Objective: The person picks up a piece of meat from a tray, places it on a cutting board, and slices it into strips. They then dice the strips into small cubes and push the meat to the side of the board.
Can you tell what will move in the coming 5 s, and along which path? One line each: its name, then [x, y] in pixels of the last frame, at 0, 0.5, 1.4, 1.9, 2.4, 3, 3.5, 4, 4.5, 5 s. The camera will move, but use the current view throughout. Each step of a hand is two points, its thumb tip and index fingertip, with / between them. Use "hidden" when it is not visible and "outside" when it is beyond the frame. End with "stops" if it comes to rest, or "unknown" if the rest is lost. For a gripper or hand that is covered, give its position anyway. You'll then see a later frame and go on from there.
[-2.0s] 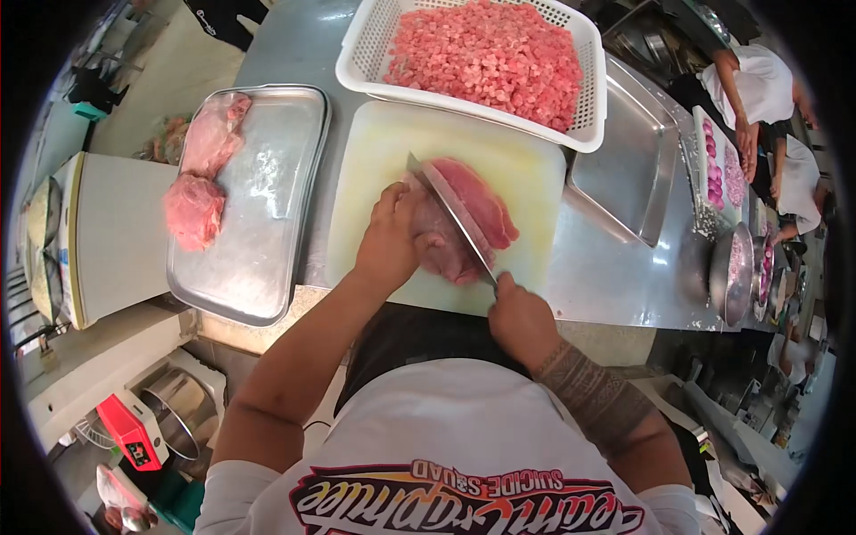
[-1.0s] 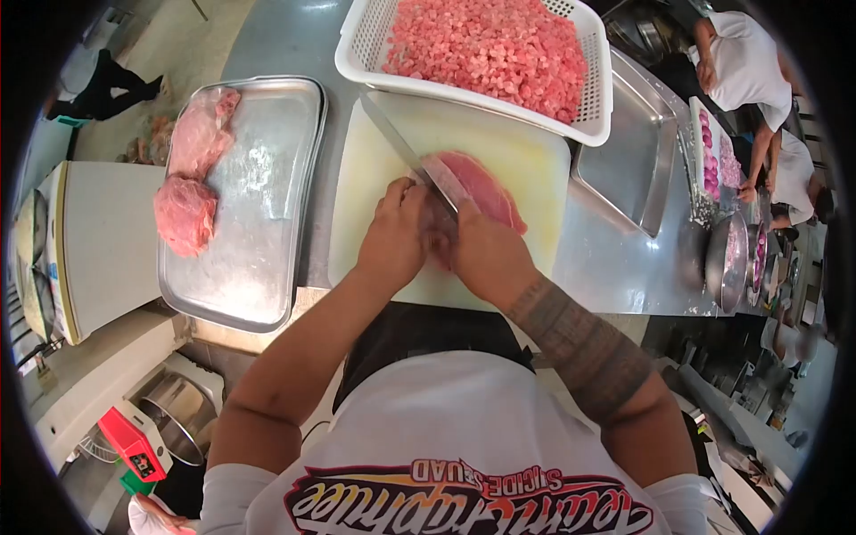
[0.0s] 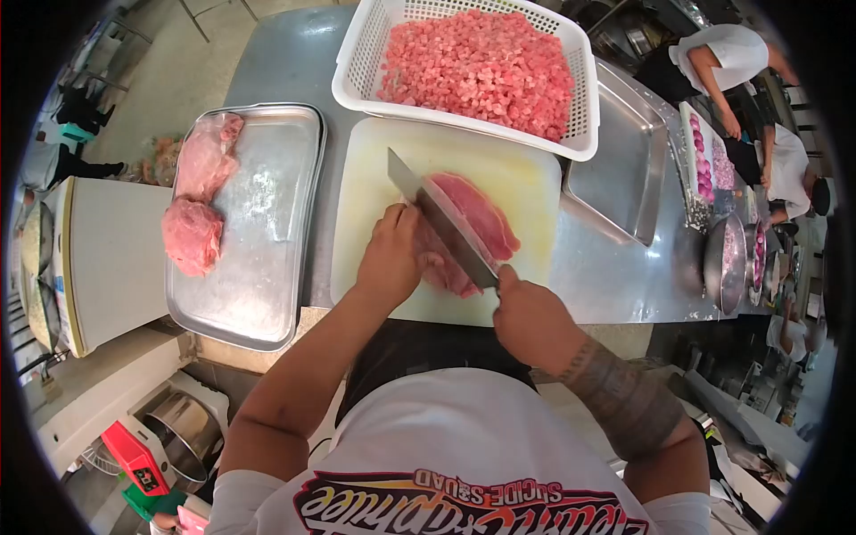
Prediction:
steel cleaver knife: [445, 225] [476, 277] [426, 223] [471, 277] [463, 267] [411, 223] [432, 240] [454, 277] [427, 249] [436, 253]
left hand: [434, 258]/[416, 212] [434, 255]/[413, 215] [426, 258]/[410, 222] [428, 260]/[410, 223] [426, 260]/[412, 229] [422, 260]/[405, 233] [422, 269]/[406, 237] [421, 271]/[409, 236] [425, 271]/[408, 243] [421, 269]/[408, 244]
right hand: [503, 309]/[505, 294] [523, 349]/[527, 331] [480, 300]/[486, 287] [525, 359]/[530, 345] [520, 354]/[526, 341] [466, 300]/[468, 291] [485, 320]/[491, 309] [508, 359]/[515, 349] [489, 327]/[490, 312] [492, 341]/[497, 328]

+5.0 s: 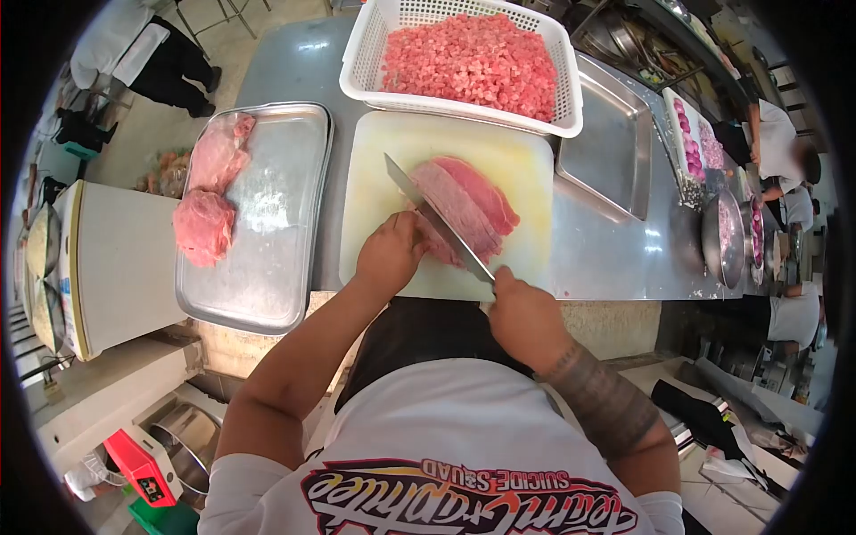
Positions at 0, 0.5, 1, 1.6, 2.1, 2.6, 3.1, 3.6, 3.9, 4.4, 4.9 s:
steel cleaver knife: [440, 222] [451, 242] [458, 258] [407, 225] [411, 223] [549, 228] [562, 257] [563, 252] [564, 243] stops
long bunch of raw pork slices: hidden hidden hidden hidden hidden hidden hidden [462, 252] [453, 258] [370, 214] [369, 160]
left hand: [426, 244]/[414, 220] [430, 243]/[413, 225] [426, 244]/[415, 234] [417, 247]/[409, 232] [421, 252]/[411, 234] [429, 254]/[440, 212] [430, 252]/[446, 210] [431, 256]/[457, 223] [416, 265]/[434, 236] [363, 202]/[368, 198] [369, 141]/[360, 139]
right hand: [500, 304]/[504, 291] [508, 321]/[512, 306] [512, 328]/[516, 316] [457, 303]/[460, 274] [454, 305]/[451, 256] [543, 315]/[537, 291] [531, 317]/[536, 307] [529, 317]/[543, 303] [532, 310]/[546, 297] stops

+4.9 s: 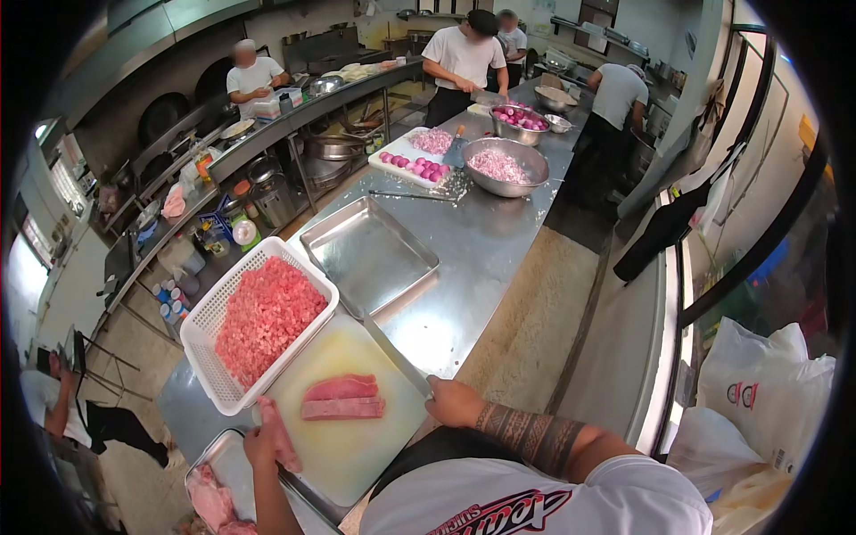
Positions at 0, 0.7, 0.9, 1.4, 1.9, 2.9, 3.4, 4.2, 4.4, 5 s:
steel cleaver knife: [399, 358] [392, 353] [392, 348] [392, 351] [388, 353] [372, 393] stops
large piece of raw pork: [342, 397] [353, 396] [353, 389] [358, 398] [357, 416] [351, 411] stops
left hand: [268, 424]/[265, 426] [356, 422]/[338, 375] [357, 417]/[338, 370] [368, 413]/[341, 397] [359, 441]/[349, 415] [336, 411]/[335, 416] stops
right hand: [432, 402]/[435, 389] [440, 394]/[435, 381] [442, 391]/[436, 378] [440, 387]/[435, 376] [440, 381]/[434, 371] [435, 393]/[417, 389] [437, 389]/[420, 386] [437, 385]/[422, 382] [435, 387]/[420, 383] [433, 389]/[415, 384]

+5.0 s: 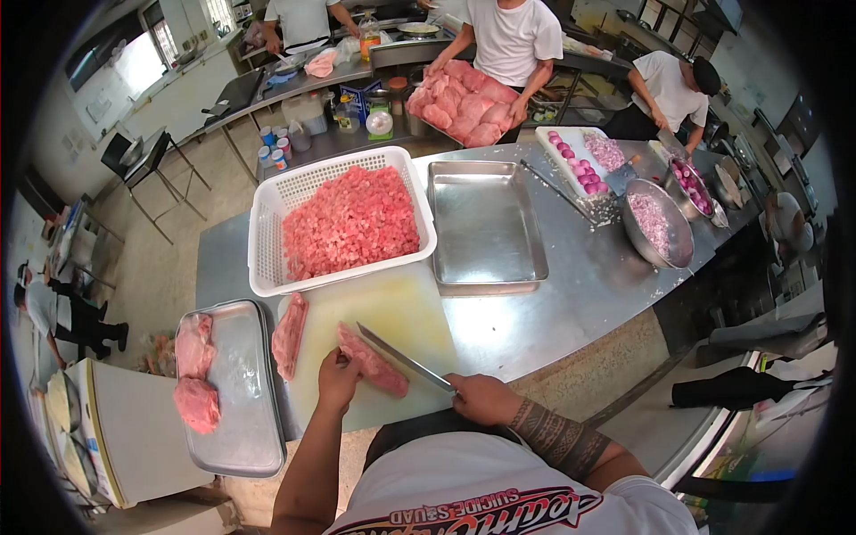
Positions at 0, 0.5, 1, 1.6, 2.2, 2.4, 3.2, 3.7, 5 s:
steel cleaver knife: [407, 360] [405, 357] [396, 352] [384, 348] [386, 349] [386, 346] [384, 352] [399, 355] [396, 349]
right hand: [459, 400]/[447, 382] [451, 399]/[443, 380] [437, 401]/[433, 382] [428, 399]/[423, 378] [425, 398]/[422, 373] [427, 396]/[423, 377] [443, 384]/[432, 368] [454, 388]/[448, 374] [445, 391]/[443, 376]

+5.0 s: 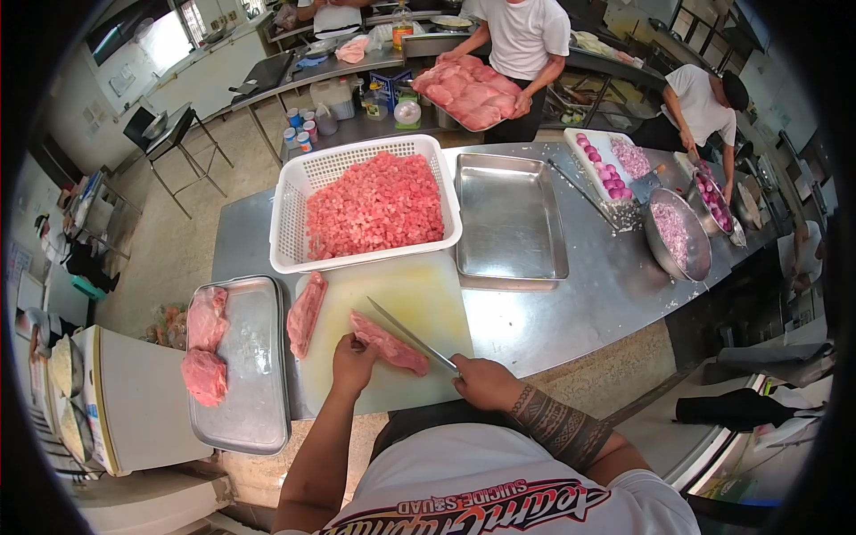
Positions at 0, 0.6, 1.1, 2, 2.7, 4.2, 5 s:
steel cleaver knife: [413, 336] [413, 330] [397, 337] [365, 324] [386, 336] [380, 343] [386, 323]
large piece of raw pork: [389, 344] [364, 345] [360, 340] [354, 325] [364, 326] [358, 327] [358, 349]
right hand: [458, 382]/[457, 366] [467, 378]/[470, 368] [462, 385]/[463, 373] [413, 358]/[413, 351] [455, 387]/[454, 376] [444, 391]/[442, 382] [442, 376]/[444, 362]

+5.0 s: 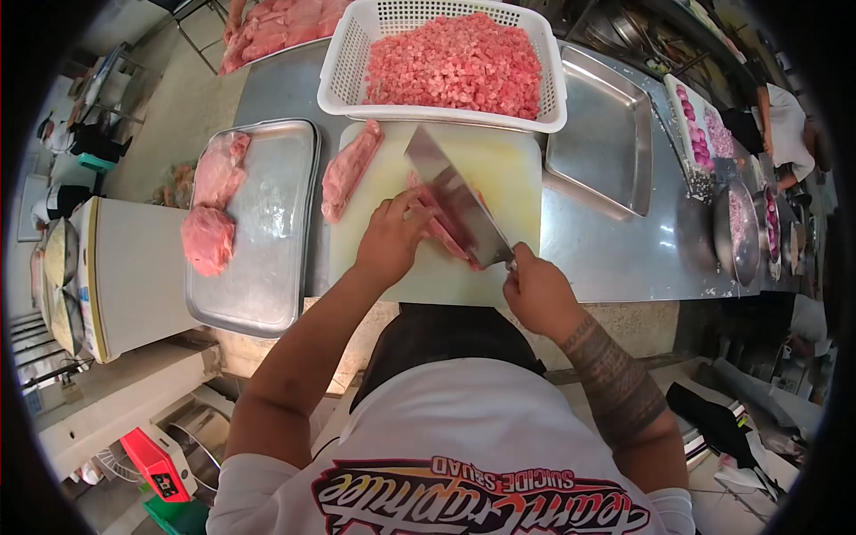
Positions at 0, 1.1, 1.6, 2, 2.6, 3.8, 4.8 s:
steel cleaver knife: [459, 198] [452, 242] [429, 220] [406, 137] [282, 61] [287, 45] [261, 70]
large piece of raw pork: [445, 225] [450, 211] [448, 207] [428, 199] stops
left hand: [424, 234]/[430, 212] [416, 227]/[414, 212] [422, 228]/[414, 216] [367, 234]/[359, 218] [300, 282]/[290, 266] stops
right hand: [512, 280]/[518, 263] [509, 319]/[511, 309] [488, 294]/[492, 276] [458, 270]/[456, 218] [289, 112]/[304, 102] [294, 104]/[309, 90] [271, 126]/[284, 110]

